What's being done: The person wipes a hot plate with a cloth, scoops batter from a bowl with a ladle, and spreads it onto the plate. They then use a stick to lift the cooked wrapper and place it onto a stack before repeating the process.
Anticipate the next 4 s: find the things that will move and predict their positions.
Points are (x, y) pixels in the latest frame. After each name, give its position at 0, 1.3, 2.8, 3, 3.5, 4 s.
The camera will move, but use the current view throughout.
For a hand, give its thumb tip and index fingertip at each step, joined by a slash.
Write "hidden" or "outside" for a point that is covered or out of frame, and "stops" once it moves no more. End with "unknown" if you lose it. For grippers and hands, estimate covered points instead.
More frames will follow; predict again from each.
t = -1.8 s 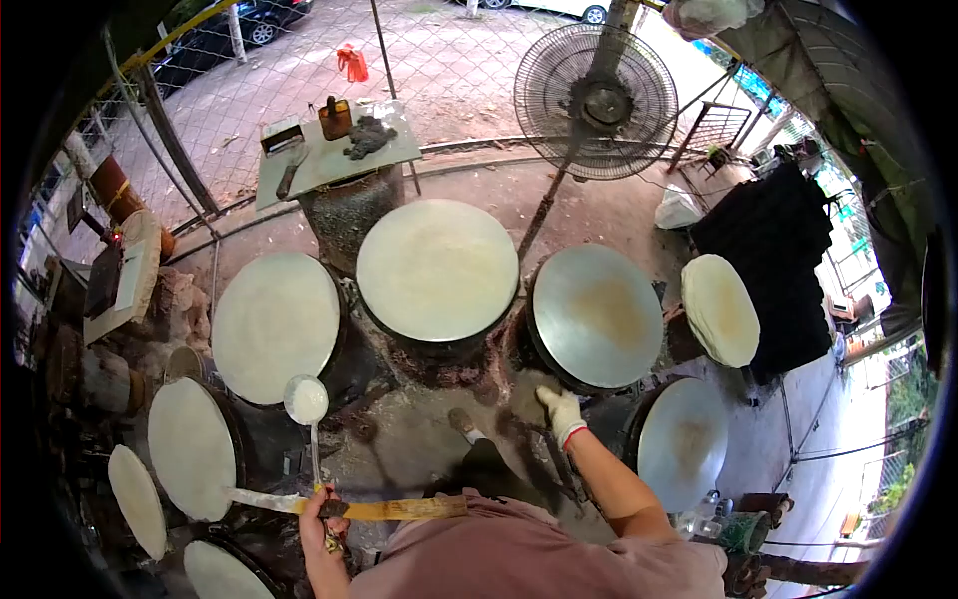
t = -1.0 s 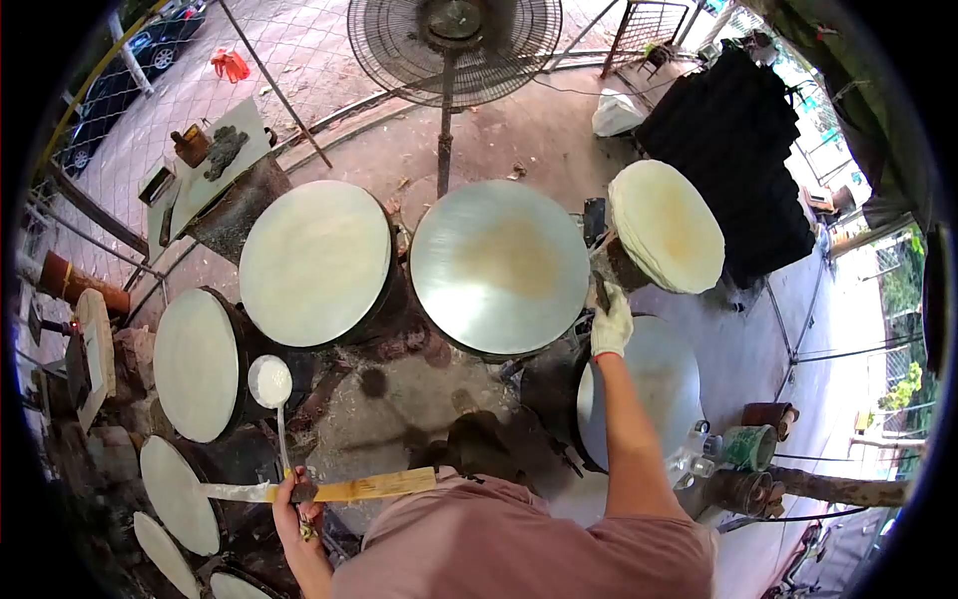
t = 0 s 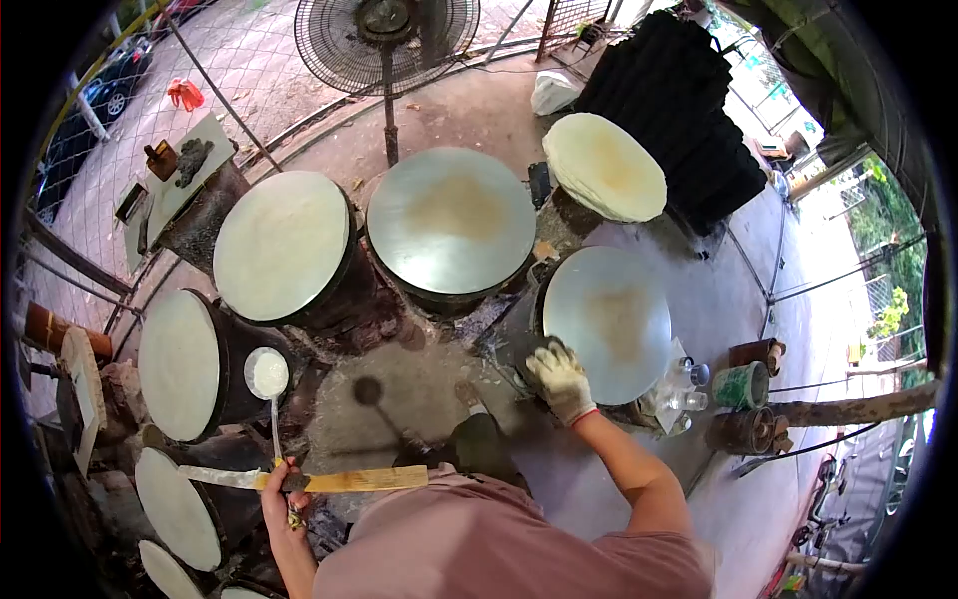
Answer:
long metal ladle with yellow grip: (275, 422) (404, 413) (286, 498) (262, 515) (213, 543) (232, 565)
long flat wooden spreading stick: (307, 482) (419, 487) (328, 551) (311, 558) (254, 555) (266, 593)
dark gray wiping cloth pad: (536, 356) (611, 399) (421, 464) (354, 426) (162, 233) hidden
left hand: (279, 463)/(289, 461) (389, 461)/(402, 458) (299, 539)/(308, 533) (287, 552)/(295, 545) (240, 561)/(243, 557) (259, 573)/(261, 566)
right hand: (546, 379)/(534, 361) (586, 409)/(604, 398) (433, 460)/(433, 446) (365, 412)/(360, 410) (165, 216)/(165, 221) (238, 557)/(229, 559)

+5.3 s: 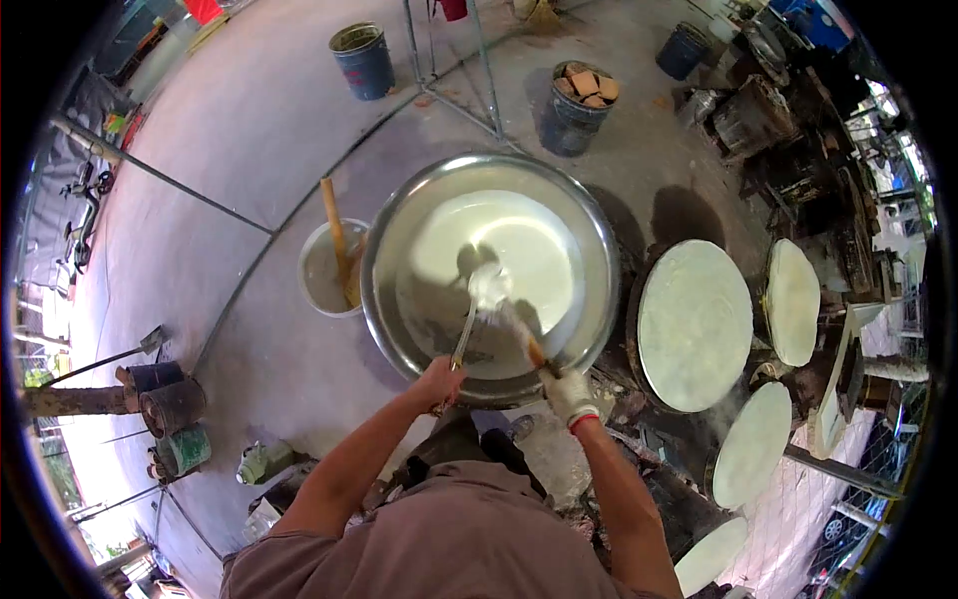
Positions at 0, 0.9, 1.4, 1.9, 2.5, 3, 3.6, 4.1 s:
long metal ladle with yellow grip: (469, 326) (503, 302) (545, 186) (562, 384) outside outside outside outside
long flat wooden spreading stick: (539, 359) (536, 354) (626, 346) (583, 432) outside outside outside outside
left hand: (465, 373)/(458, 381) (492, 346)/(483, 349) (467, 334)/(460, 318) (511, 422)/(493, 425) outside outside outside outside
right hand: (541, 369)/(549, 371) (538, 353)/(533, 359) (627, 382)/(605, 384) (576, 456)/(569, 457) outside outside outside outside

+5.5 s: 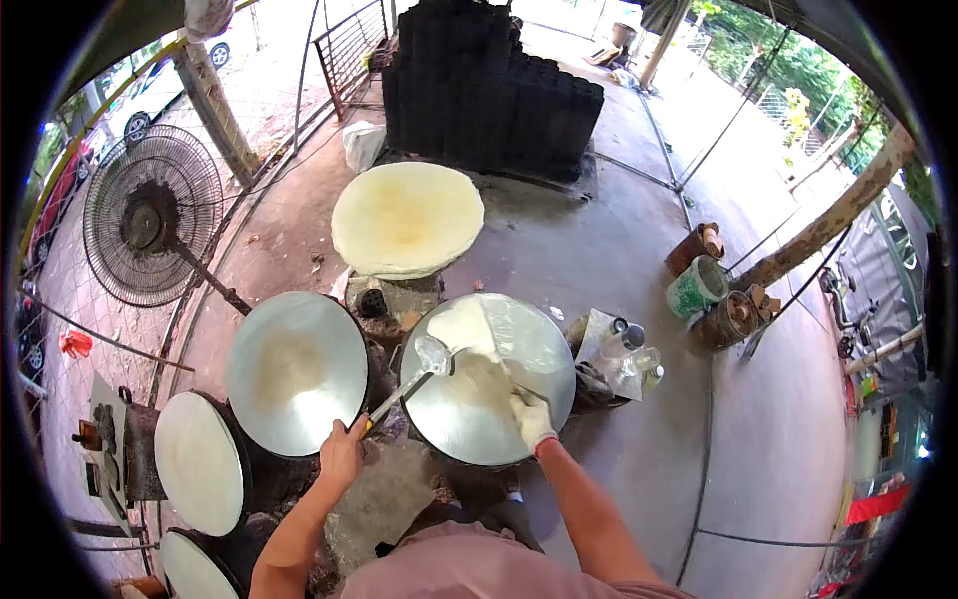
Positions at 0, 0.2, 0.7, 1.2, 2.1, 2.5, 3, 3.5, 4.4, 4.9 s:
long metal ladle with yellow grip: (401, 392) (394, 408) (372, 400) (383, 459) (462, 491) (466, 489) (419, 496) (313, 593) (478, 572) (503, 552)
long flat wooden spreading stick: (513, 383) (519, 389) (510, 373) (505, 403) (551, 391) (561, 395) (480, 511) (471, 490) (565, 483) (577, 456)
left hand: (356, 449)/(364, 419) (354, 471)/(359, 441) (401, 466)/(400, 465) (427, 501)/(423, 502) (485, 558)/(474, 554) (484, 559)/(471, 550) (441, 578)/(429, 568) outside outside (537, 591)/(530, 581)
right hand: (513, 397)/(511, 387) (528, 403)/(521, 399) (525, 381)/(520, 372) (528, 406)/(522, 407) (556, 393)/(554, 396) (565, 400)/(560, 400) (484, 519)/(478, 518) (467, 497)/(468, 498) (575, 495)/(572, 492) (593, 475)/(591, 465)

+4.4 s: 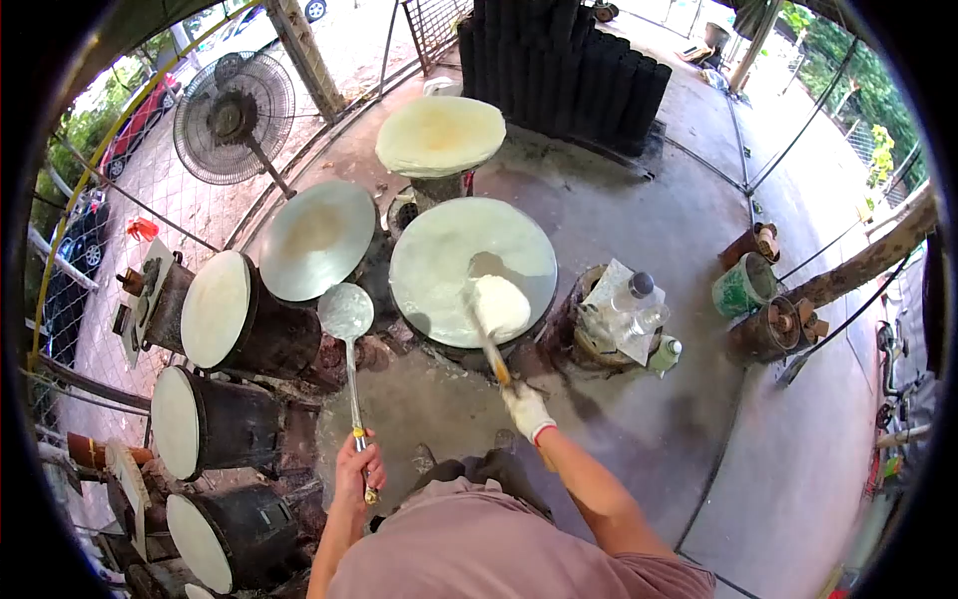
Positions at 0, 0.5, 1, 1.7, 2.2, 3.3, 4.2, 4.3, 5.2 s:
long metal ladle with yellow grip: (353, 382) (381, 368) (368, 362) (425, 367) (418, 325) (273, 226) (286, 200) (285, 202) (241, 222)
long flat wooden spreading stick: (503, 374) (530, 359) (541, 327) (531, 316) (521, 327) (453, 259) (335, 230) (322, 245) (316, 224)
left hand: (371, 448)/(369, 437) (398, 435)/(397, 422) (375, 427)/(376, 415) (424, 427)/(427, 421) (431, 378)/(427, 382) (272, 279)/(273, 275) (266, 241)/(266, 230) (264, 243)/(264, 232) (216, 257)/(224, 241)
right hand: (507, 388)/(510, 391) (540, 383)/(545, 377) (536, 343)/(540, 335) (530, 315)/(531, 315) (534, 343)/(527, 343) (451, 273)/(453, 270) (323, 242)/(330, 243) (319, 248)/(328, 246) (312, 227)/(318, 226)

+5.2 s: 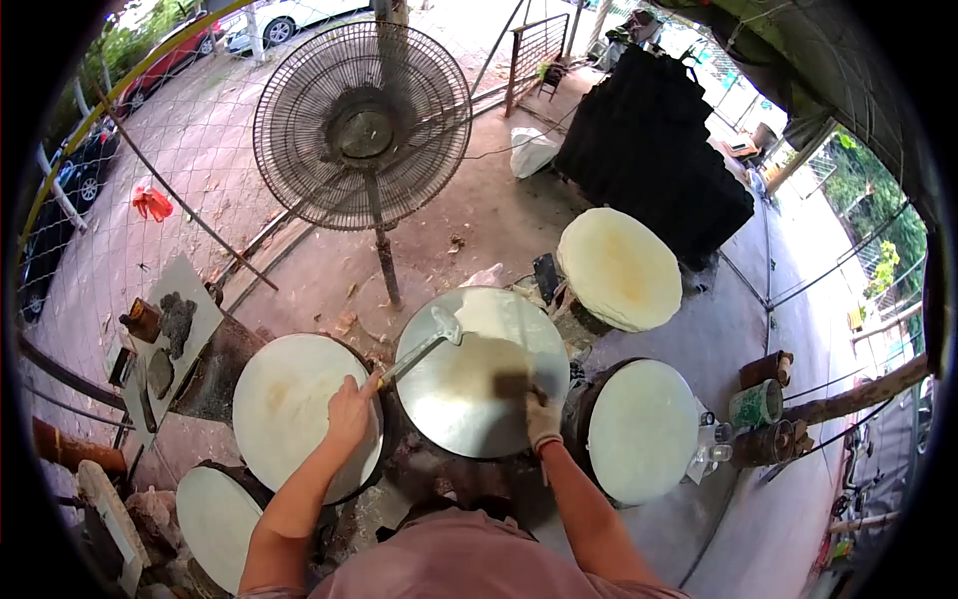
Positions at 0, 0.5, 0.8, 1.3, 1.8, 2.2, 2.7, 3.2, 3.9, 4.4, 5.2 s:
long metal ladle with yellow grip: (415, 355) (390, 373) (360, 367) (367, 426) (433, 458) (451, 478) (456, 493) (370, 526) (321, 574) (383, 566) (485, 525)
long flat wooden spreading stick: (533, 385) (496, 375) (491, 378) (517, 381) (555, 354) (542, 372) (534, 418) (438, 494) (468, 487) (537, 480) (573, 425)
left hand: (364, 401)/(377, 377) (366, 443)/(366, 415) (384, 437)/(381, 427) (406, 476)/(406, 475) (453, 524)/(441, 519) (473, 549)/(461, 544) (468, 560)/(457, 553) (393, 589)/(379, 575) outside outside (516, 575)/(507, 565)
right hand: (531, 390)/(531, 384) (503, 392)/(498, 386) (503, 389)/(498, 389) (526, 382)/(520, 385) (564, 354)/(555, 355) (546, 378)/(540, 381) (551, 416)/(543, 414) (444, 505)/(442, 501) (466, 499)/(467, 498) (536, 496)/(531, 497) (578, 440)/(578, 434)

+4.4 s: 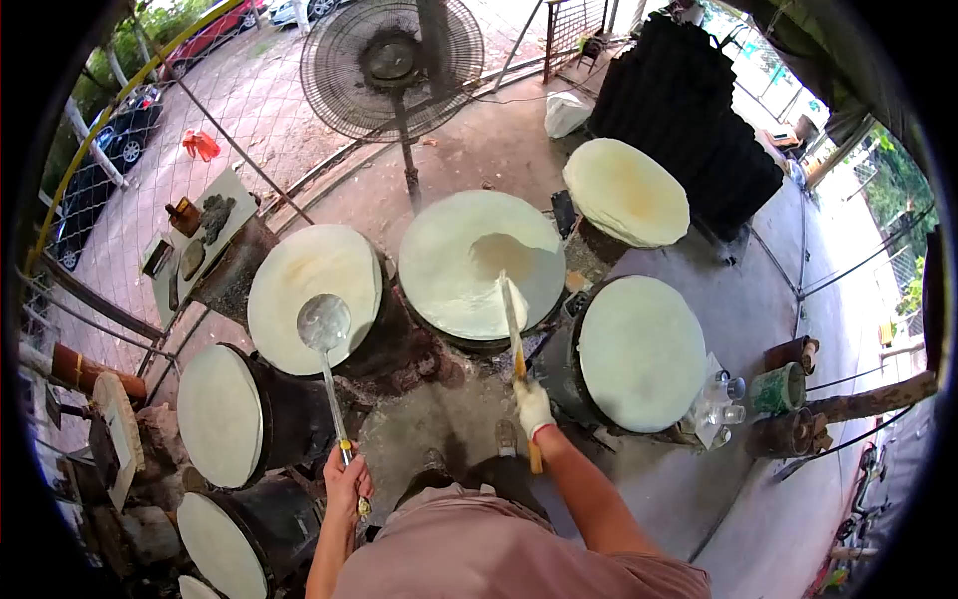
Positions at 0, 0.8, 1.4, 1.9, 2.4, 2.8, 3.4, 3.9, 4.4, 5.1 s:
long metal ladle with yellow grip: (332, 392) (436, 348) (388, 356) (401, 349) (446, 349) (451, 360) (463, 319) (450, 330) (338, 426) (221, 435)
long flat wooden spreading stick: (519, 367) (560, 310) (529, 300) (531, 327) (555, 292) (539, 298) (516, 343) (507, 350) (404, 396) (249, 403)
left hand: (361, 457)/(357, 448) (461, 420)/(454, 411) (404, 425)/(403, 414) (407, 412)/(410, 403) (451, 405)/(454, 400) (459, 405)/(462, 410) (484, 359)/(479, 364) (460, 373)/(457, 390) (366, 458)/(373, 475) (240, 462)/(249, 471)
right hand: (517, 383)/(513, 387) (563, 323)/(566, 323) (535, 315)/(533, 309) (528, 337)/(528, 333) (552, 297)/(551, 297) (546, 307)/(541, 299) (525, 364)/(521, 362) (520, 361)/(513, 353) (421, 401)/(410, 396) (260, 420)/(255, 401)

